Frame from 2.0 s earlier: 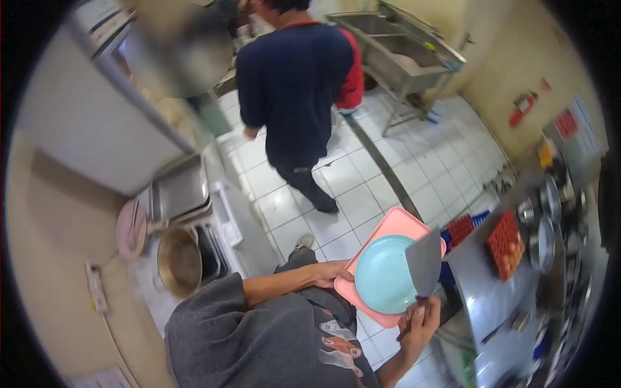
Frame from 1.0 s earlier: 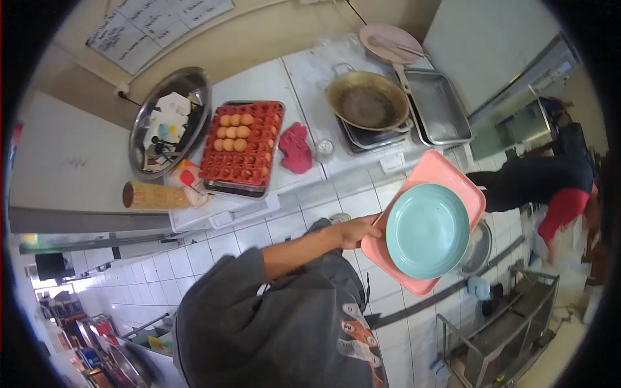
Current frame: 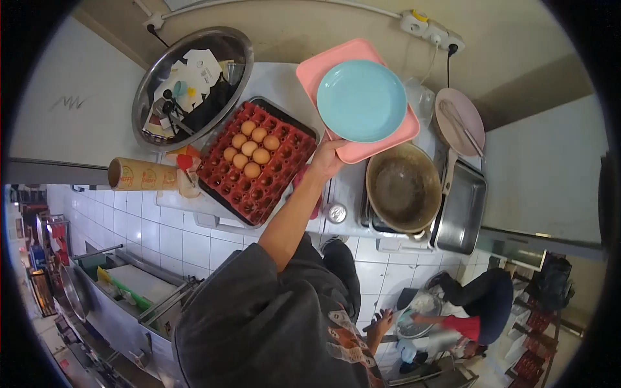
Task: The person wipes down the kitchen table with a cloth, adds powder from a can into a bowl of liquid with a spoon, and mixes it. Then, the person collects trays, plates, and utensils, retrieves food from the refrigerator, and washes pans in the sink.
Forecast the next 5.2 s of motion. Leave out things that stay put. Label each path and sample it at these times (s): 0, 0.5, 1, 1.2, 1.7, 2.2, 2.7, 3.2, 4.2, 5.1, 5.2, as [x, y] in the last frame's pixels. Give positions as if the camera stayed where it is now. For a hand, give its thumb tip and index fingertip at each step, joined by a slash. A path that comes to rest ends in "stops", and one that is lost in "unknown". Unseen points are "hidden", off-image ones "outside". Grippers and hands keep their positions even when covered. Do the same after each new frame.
pink tray with light blue plate: [360, 101] [332, 82] [317, 86] [315, 90] [319, 92] [292, 83] [292, 81] [301, 87] stops
black spatula with wooden handle: [404, 307] [404, 306] [401, 307] [402, 305] [396, 301] [405, 301] [414, 301] [422, 301] hidden [401, 349] [386, 355]
deep rectangular steel pan: [460, 208] [460, 208] [460, 208] [460, 208] [460, 208] [460, 208] [460, 208] [460, 208] [458, 208] [474, 225] [468, 220]
left hand: [348, 135]/[344, 115] [343, 107]/[335, 97] [336, 103]/[330, 98] [337, 110]/[332, 112] [355, 120]/[361, 104] [334, 97]/[332, 82] [343, 88]/[333, 76] [450, 278]/[456, 267] [439, 241]/[439, 238] [461, 254]/[461, 255] [456, 249]/[455, 251]
right hand: [390, 310]/[388, 309] [402, 311]/[400, 311] [391, 314]/[387, 315] [391, 312]/[386, 313] [388, 307]/[383, 308] [379, 319]/[371, 322] [382, 312]/[378, 313] [416, 305]/[409, 303] [425, 327]/[420, 324] [393, 348]/[387, 345] [380, 352]/[373, 349]

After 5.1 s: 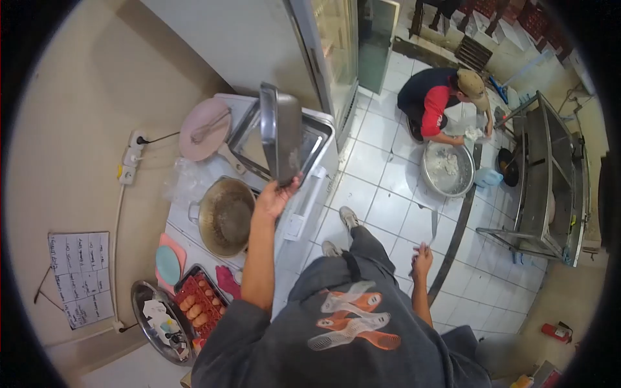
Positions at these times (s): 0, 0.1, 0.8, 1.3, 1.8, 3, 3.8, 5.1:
black spatula with wooden handle: [433, 233] [429, 255] [434, 304] [531, 259] [531, 273] [340, 365] [424, 350] [519, 326]
deep rectangular steel pan: [280, 135] [274, 143] [286, 149] [384, 220] [391, 244] [369, 262] [399, 283] [554, 271]
left hand: [279, 178]/[290, 171] [277, 182]/[288, 176] [298, 209]/[321, 198] [370, 280]/[377, 279] [369, 278]/[370, 272] [358, 265]/[358, 271] [381, 295]/[384, 298] [537, 293]/[535, 283]
right hand: [423, 245]/[419, 250] [419, 264]/[413, 269] [423, 310]/[416, 312] [522, 264]/[510, 271] [519, 280]/[508, 283] [346, 358]/[340, 350] [417, 353]/[409, 353] [515, 329]/[510, 330]

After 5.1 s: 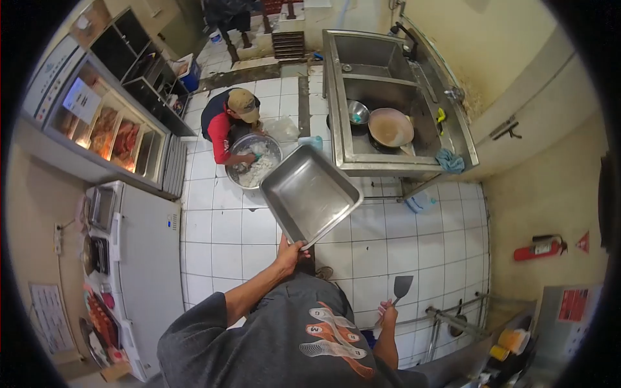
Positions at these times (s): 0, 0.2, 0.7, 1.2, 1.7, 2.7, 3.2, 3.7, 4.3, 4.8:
black spatula with wooden handle: [399, 293] [416, 267] [437, 228] [428, 123] [412, 104] [422, 121] [425, 124] [427, 113] [420, 106] [423, 102]
deep rectangular steel pan: [310, 196] [336, 172] [358, 139] [362, 141] [364, 145] stops
left hand: [304, 243]/[297, 230] [322, 221]/[313, 205] [344, 179]/[334, 162] [362, 177]/[345, 165] [366, 182]/[348, 175] [370, 168]/[360, 171] [369, 166]/[356, 174] [345, 216]/[343, 226] [371, 242]/[381, 236] [376, 240]/[384, 235]
right hand: [391, 299]/[383, 303] [408, 274]/[399, 277] [428, 235]/[418, 239] [422, 133]/[419, 142] [411, 115]/[409, 123] [430, 126]/[431, 139] [431, 127]/[432, 142] [426, 124]/[424, 135] [429, 116]/[425, 130] [435, 114]/[427, 128]

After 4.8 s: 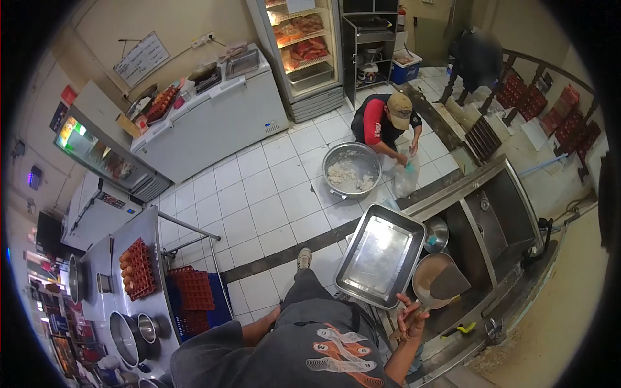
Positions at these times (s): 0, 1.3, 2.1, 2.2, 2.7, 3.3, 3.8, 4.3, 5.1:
black spatula with wooden handle: [440, 293] [446, 310] [443, 317] [441, 319] [427, 310] [399, 251] [369, 254] [378, 330] [432, 311]
deep rectangular steel pan: [380, 256] [380, 256] [381, 256] [381, 257] [367, 258] [264, 253] [233, 255] [233, 245] [322, 203]
left hand: [286, 297]/[298, 307] [302, 264]/[294, 265] [355, 257]/[350, 256] [357, 264]/[353, 261] [340, 274]/[339, 268] [260, 282]/[257, 284] [240, 278]/[242, 277] [239, 267]/[243, 266] [304, 233]/[303, 233]
right hand: [429, 314]/[407, 310] [435, 326]/[407, 324] [430, 335]/[404, 333] [428, 335]/[402, 334] [416, 327]/[392, 329] [393, 267]/[374, 278] [357, 263]/[339, 271] [380, 317]/[369, 309] [421, 301]/[409, 301]

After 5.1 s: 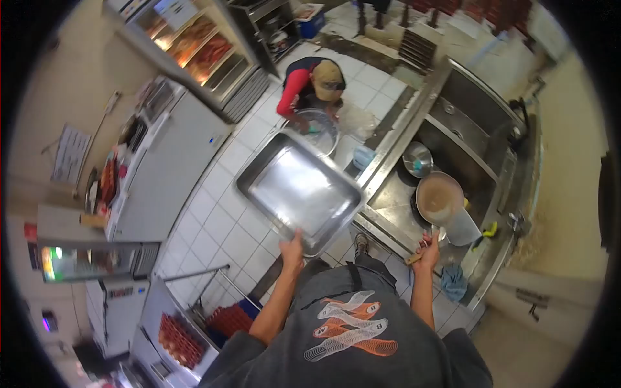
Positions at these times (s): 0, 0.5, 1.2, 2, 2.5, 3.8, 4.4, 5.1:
black spatula with wooden handle: [453, 237] [467, 243] [473, 229] [427, 176] [426, 179] [326, 194] [296, 202] [166, 146]
deep rectangular steel pan: [299, 192] [418, 179] [369, 165] [300, 315] [294, 303] [257, 259] [187, 251] [131, 218]
left hand: [298, 228]/[297, 228] [390, 204]/[377, 198] [343, 197]/[327, 190] [308, 326]/[311, 322] [303, 319]/[306, 316] [277, 281]/[280, 280] [234, 266]/[234, 263] [172, 228]/[177, 224]
right hand: [439, 232]/[427, 237] [462, 247]/[449, 248] [463, 231]/[450, 234] [417, 188]/[409, 197] [418, 192]/[409, 202] [318, 213]/[327, 228] [296, 216]/[304, 228] [173, 161]/[180, 171]

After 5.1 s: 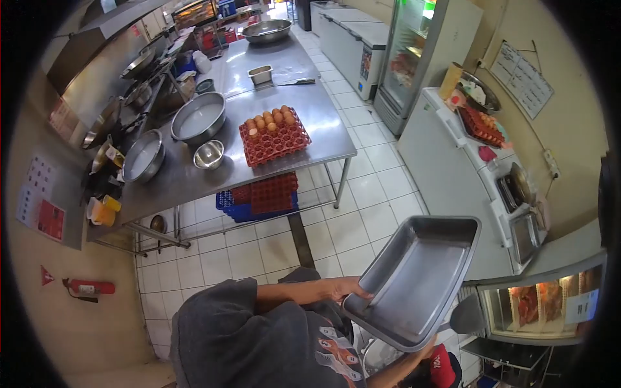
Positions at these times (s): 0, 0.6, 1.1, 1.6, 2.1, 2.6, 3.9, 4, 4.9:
black spatula with wooden handle: [460, 321] [456, 246] [443, 249] [438, 312] [378, 358] [328, 309] [352, 201] [361, 209] [456, 230]
deep rectangular steel pan: [414, 281] [415, 214] [421, 223] [437, 273] [398, 326] [368, 302] [390, 208] [398, 212] [466, 230]
left hand: [372, 298]/[376, 293] [377, 231]/[377, 225] [384, 207]/[384, 209] [377, 205]/[367, 204] [384, 220]/[377, 214] [414, 214]/[410, 207] [436, 195]/[433, 193] [438, 188]/[429, 185] [472, 162]/[462, 165]
right hand: [441, 321]/[427, 316] [438, 249]/[440, 253] [427, 249]/[427, 256] [421, 301]/[415, 305] [372, 342]/[368, 343] [343, 288]/[339, 289] [367, 187]/[366, 189] [373, 193]/[372, 195] [455, 216]/[451, 220]

